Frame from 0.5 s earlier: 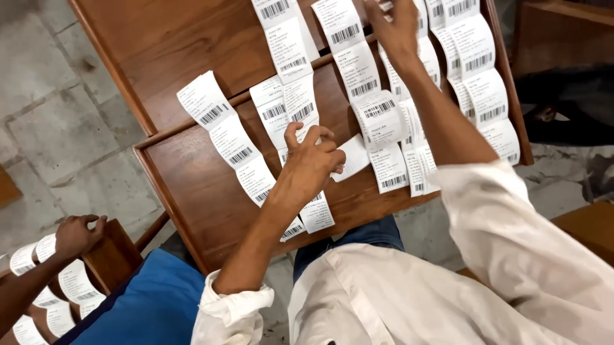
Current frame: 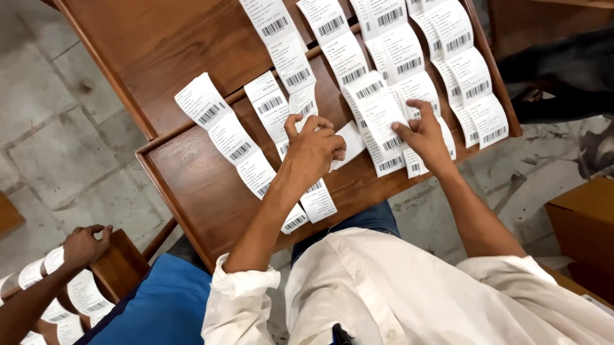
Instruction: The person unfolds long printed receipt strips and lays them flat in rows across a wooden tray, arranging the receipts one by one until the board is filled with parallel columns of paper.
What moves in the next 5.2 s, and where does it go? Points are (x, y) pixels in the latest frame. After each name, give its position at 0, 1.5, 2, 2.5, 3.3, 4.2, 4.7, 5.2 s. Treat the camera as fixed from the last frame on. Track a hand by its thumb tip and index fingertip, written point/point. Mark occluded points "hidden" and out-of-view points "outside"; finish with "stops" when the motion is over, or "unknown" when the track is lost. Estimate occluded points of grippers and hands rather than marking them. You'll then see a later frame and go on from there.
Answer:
long white barcode receipt strip: (295, 75) (258, 98) (244, 90) (251, 83) (261, 97) (259, 97) (270, 92) (275, 101)
white barcode receipt strip: hidden hidden hidden hidden hidden (348, 180) (370, 125) (274, 97)
left hand: (341, 153)/(339, 154) (324, 176)/(302, 147) (316, 175)/(291, 150) (295, 134)/(267, 115) (321, 146)/(323, 143) (330, 148)/(331, 143) (354, 177)/(362, 153) (327, 171)/(315, 163)
right hand: (392, 128)/(408, 100) (314, 132)/(312, 125) (300, 124)/(298, 123) (320, 136)/(316, 134) (330, 153)/(331, 154) (346, 173)/(352, 171) (367, 73)/(363, 60) (238, 6)/(239, 9)

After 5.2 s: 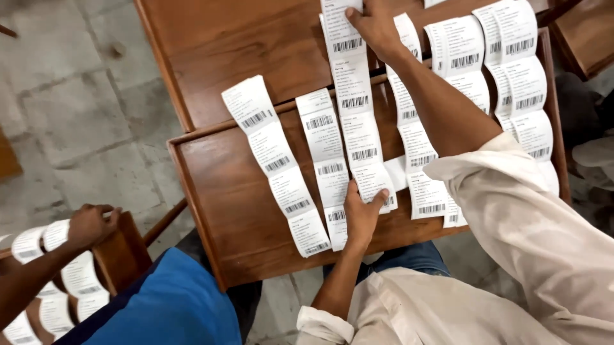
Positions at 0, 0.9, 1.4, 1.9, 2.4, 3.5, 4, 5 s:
long white barcode receipt strip: (373, 110) (366, 123) (421, 150) (396, 136) hidden hidden hidden hidden
white barcode receipt strip: (355, 103) (364, 125) (417, 148) (392, 134) (394, 131) (356, 128) stops
left hand: (388, 190)/(375, 179) (382, 203)/(362, 179) (415, 207)/(404, 186) (409, 203)/(382, 181) (398, 217)/(371, 189) (396, 225)/(387, 206) (401, 227)/(392, 209) (348, 237)/(347, 223)
right hand: (350, 6)/(347, 9) (336, 97)/(367, 47) (407, 108)/(459, 47) (374, 101)/(399, 51) (369, 115)/(409, 70) (403, 115)/(457, 85) (399, 120)/(425, 92) (421, 211)/(429, 198)

